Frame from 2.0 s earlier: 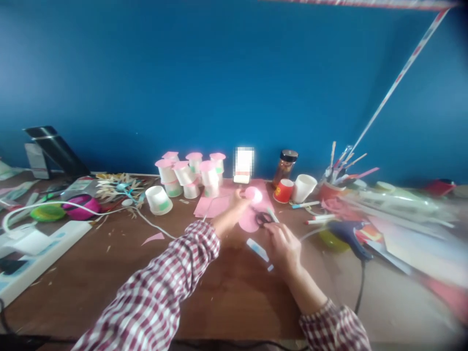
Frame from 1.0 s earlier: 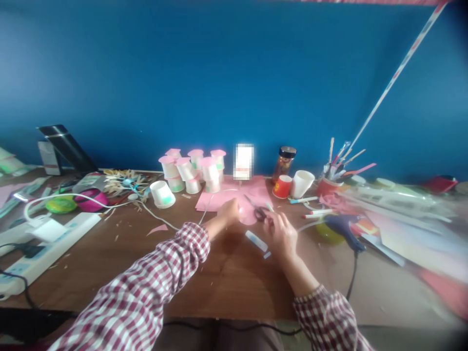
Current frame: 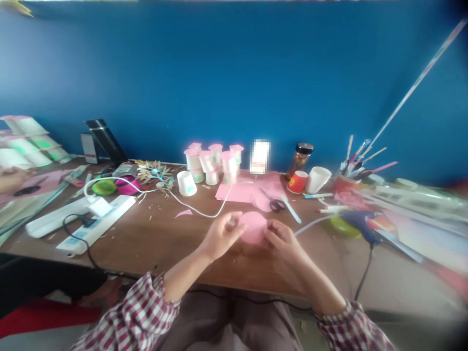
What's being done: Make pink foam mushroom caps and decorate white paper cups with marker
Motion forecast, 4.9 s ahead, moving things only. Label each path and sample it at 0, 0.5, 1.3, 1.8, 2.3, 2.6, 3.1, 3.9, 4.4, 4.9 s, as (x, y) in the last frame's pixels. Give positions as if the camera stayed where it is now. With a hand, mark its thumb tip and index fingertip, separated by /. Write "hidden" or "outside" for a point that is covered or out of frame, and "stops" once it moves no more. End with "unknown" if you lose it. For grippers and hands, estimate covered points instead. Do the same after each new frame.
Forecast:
pink foam circle cap: (253, 227) (242, 234) (242, 233) (242, 234) (240, 236) (239, 243) (238, 244) (235, 244) (233, 243) (232, 243)
white and blue glue tube: (272, 228) (272, 228) (272, 228) (272, 228) (272, 228) (271, 226) (265, 224) (254, 241) (244, 245) (241, 247)
left hand: (247, 227)/(244, 219) (240, 239)/(242, 242) (242, 239)/(244, 239) (240, 237)/(240, 237) (234, 237)/(229, 233) (234, 245)/(229, 244) (230, 257)/(234, 251) (229, 261)/(234, 253) stops
right hand: (262, 227)/(262, 232) (250, 242)/(249, 247) (247, 238)/(248, 242) (248, 237)/(248, 242) (262, 231)/(263, 222) (273, 233)/(272, 225) (270, 232)/(268, 225) (247, 247)/(248, 239) (240, 252)/(240, 248) (238, 254)/(239, 248)

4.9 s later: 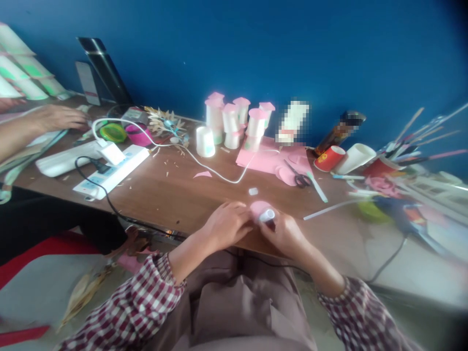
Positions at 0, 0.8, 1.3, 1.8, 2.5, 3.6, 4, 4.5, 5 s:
pink foam circle cap: (260, 211) (260, 211) (261, 211) (262, 212) (260, 214) (251, 226) (246, 239) (278, 196) (282, 156)
white and blue glue tube: (267, 215) (269, 211) (269, 215) (310, 200) (313, 191) (314, 195) stops
left hand: (252, 227)/(257, 218) (252, 227)/(255, 220) (251, 227)/(255, 219) (253, 228)/(255, 215) (250, 208)/(259, 199) (239, 224)/(248, 207) (235, 238)/(238, 217) (257, 185)/(259, 202) (279, 154)/(275, 161)
right hand: (262, 222)/(262, 216) (264, 217)/(263, 216) (264, 221)/(264, 219) (303, 201)/(303, 194) (310, 194)/(314, 188) (268, 236)/(266, 215) (263, 257)/(256, 249) (294, 194)/(287, 191) (303, 166)/(299, 159)

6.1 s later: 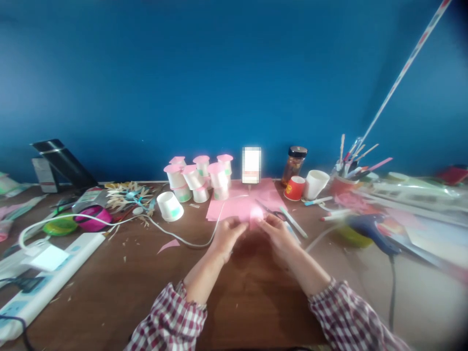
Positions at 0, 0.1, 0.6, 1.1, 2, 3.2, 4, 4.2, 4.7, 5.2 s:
left hand: (249, 222)/(248, 224) (250, 222)/(248, 225) (250, 221)/(249, 225) (252, 221)/(250, 226) (252, 224)/(250, 218) (245, 215)/(239, 209) (247, 218)/(237, 208) (248, 219)/(235, 208) (247, 218)/(233, 208) (244, 216)/(231, 206)
right hand: (259, 218)/(259, 223) (259, 217)/(258, 222) (257, 217)/(259, 223) (257, 217)/(260, 225) (255, 218)/(256, 220) (257, 219)/(259, 217) (250, 225)/(253, 218) (252, 223)/(253, 219) (247, 230)/(254, 220) (252, 224)/(257, 217)

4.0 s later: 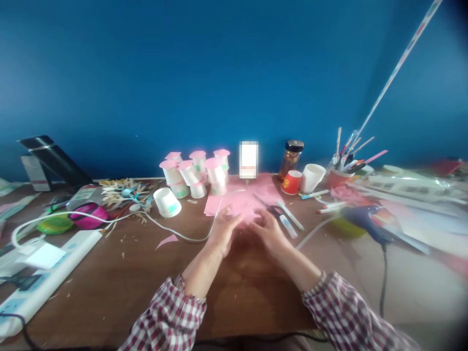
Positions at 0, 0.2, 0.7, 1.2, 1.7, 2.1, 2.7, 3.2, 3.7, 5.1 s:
pink foam circle cap: (245, 213) (245, 213) (245, 213) (245, 211) (248, 208) (248, 207) (245, 206) (268, 192) (273, 193) hidden
pink foam circle: hidden hidden hidden hidden hidden hidden hidden (257, 211) (257, 211) (244, 202)
left hand: (245, 212)/(234, 203) (245, 213)/(233, 203) (244, 212)/(230, 203) (242, 210)/(229, 201) (246, 211)/(244, 210) (247, 214)/(245, 217) (248, 216)/(242, 208) (253, 224)/(243, 205) (273, 249)/(278, 229) (246, 212)/(243, 209)
right hand: (247, 219)/(251, 212) (249, 217)/(250, 213) (244, 223)/(251, 214) (249, 217)/(254, 211) (256, 211)/(261, 207) (257, 211)/(261, 208) (254, 213)/(257, 208) (269, 197)/(272, 195) (275, 189)/(274, 189) (254, 210)/(259, 211)

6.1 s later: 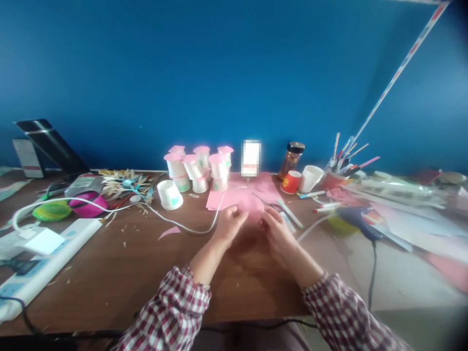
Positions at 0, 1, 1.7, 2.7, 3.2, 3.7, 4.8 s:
left hand: (249, 211)/(246, 216) (255, 210)/(251, 202) (253, 212)/(241, 199) (250, 214)/(240, 199) (249, 215)/(239, 197) (250, 214)/(240, 198) (253, 222)/(237, 203)

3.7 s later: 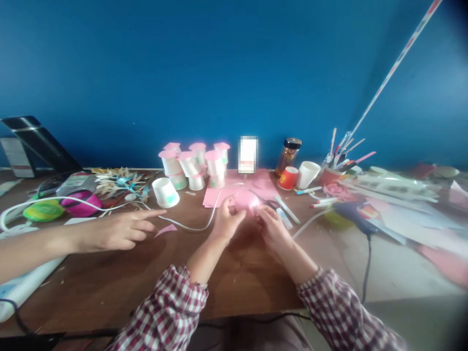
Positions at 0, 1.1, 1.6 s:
pink foam circle: (246, 203) (247, 205) (237, 226)
left hand: (247, 211)/(237, 195) (250, 219)/(234, 200) (210, 213)/(207, 201)
right hand: (256, 207)/(260, 212) (255, 209)/(259, 213) (246, 225)/(247, 218)

